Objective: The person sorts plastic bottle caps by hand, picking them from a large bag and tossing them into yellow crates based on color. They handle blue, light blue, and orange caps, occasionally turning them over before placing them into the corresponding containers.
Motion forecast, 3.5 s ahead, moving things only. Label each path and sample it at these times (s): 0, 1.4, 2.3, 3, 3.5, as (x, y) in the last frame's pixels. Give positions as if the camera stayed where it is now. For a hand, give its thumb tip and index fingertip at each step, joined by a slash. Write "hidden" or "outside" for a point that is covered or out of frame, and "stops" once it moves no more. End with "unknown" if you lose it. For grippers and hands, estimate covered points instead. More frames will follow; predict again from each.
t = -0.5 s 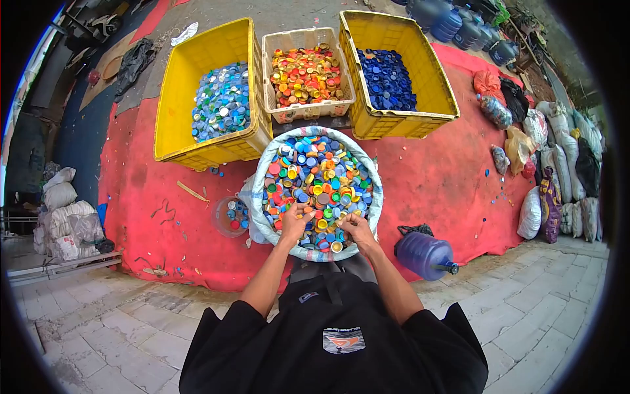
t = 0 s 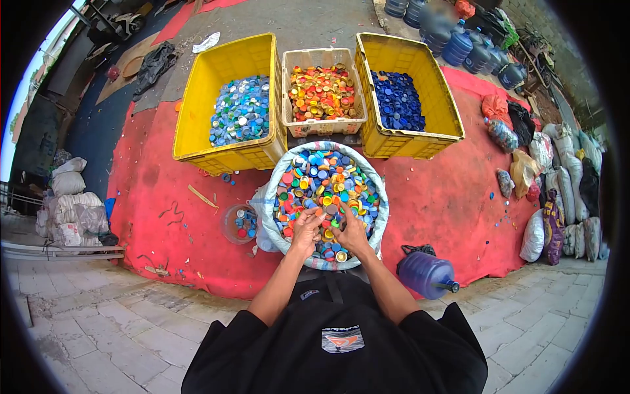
bunch of dark bottle caps: (337, 223) (328, 246) (324, 249) (304, 239) (292, 228)
left hand: (323, 215)/(320, 210) (331, 241)/(331, 238) (321, 231)/(323, 239) (303, 225)/(307, 227) (291, 216)/(298, 211)
right hand: (330, 226)/(339, 206) (330, 248)/(334, 238) (324, 244)/(330, 233) (326, 217)/(329, 210) (334, 209)/(324, 201)

